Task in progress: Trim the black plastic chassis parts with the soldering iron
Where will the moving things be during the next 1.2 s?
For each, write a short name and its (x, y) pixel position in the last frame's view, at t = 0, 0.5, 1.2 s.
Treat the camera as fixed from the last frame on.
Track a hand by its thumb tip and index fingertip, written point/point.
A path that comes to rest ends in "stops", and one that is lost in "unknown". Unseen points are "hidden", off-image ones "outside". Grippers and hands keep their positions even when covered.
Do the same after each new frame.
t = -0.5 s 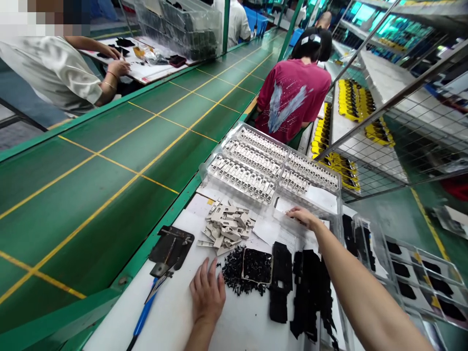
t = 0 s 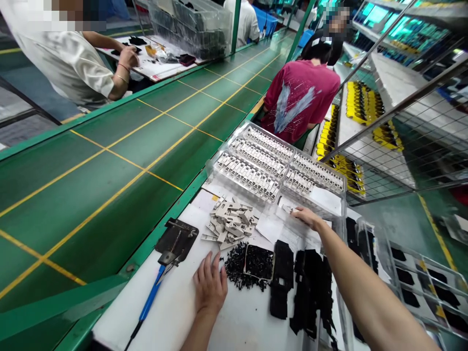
small bunch of silver-white metal plates: (290, 209) (308, 208) (235, 216)
right hand: (288, 211)/(288, 211) (303, 203)/(303, 203) (226, 223)/(234, 210)

